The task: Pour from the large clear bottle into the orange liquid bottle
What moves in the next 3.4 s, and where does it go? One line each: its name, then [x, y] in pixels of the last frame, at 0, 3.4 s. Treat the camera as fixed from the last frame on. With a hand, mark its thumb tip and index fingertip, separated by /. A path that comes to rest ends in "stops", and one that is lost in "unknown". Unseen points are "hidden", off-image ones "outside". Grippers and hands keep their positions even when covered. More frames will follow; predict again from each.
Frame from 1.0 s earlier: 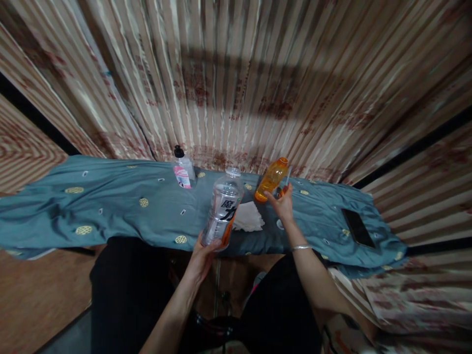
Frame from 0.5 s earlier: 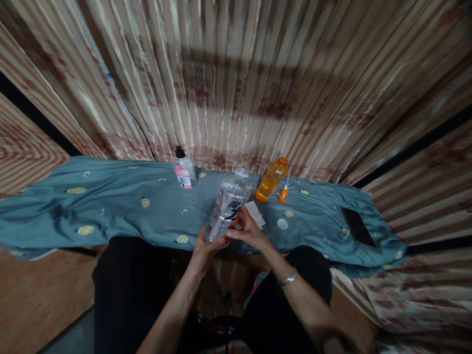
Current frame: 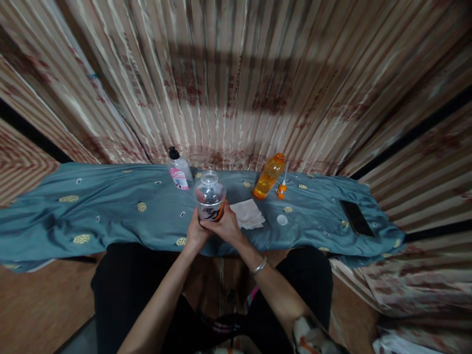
large clear bottle with silver and orange label: [210, 199] [213, 212]
orange translucent bottle: [269, 176] [251, 196]
left hand: [213, 214]/[204, 205] [207, 245]/[195, 222]
right hand: [198, 223]/[213, 200] [238, 214]/[245, 197]

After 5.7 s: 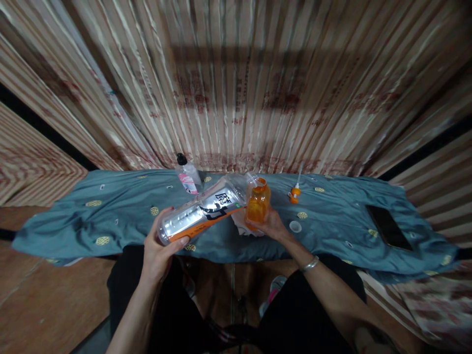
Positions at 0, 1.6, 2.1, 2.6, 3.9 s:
left hand: [189, 236]/[172, 209] [181, 230]/[155, 195] [180, 230]/[154, 193] [183, 229]/[154, 192] [184, 230]/[153, 189]

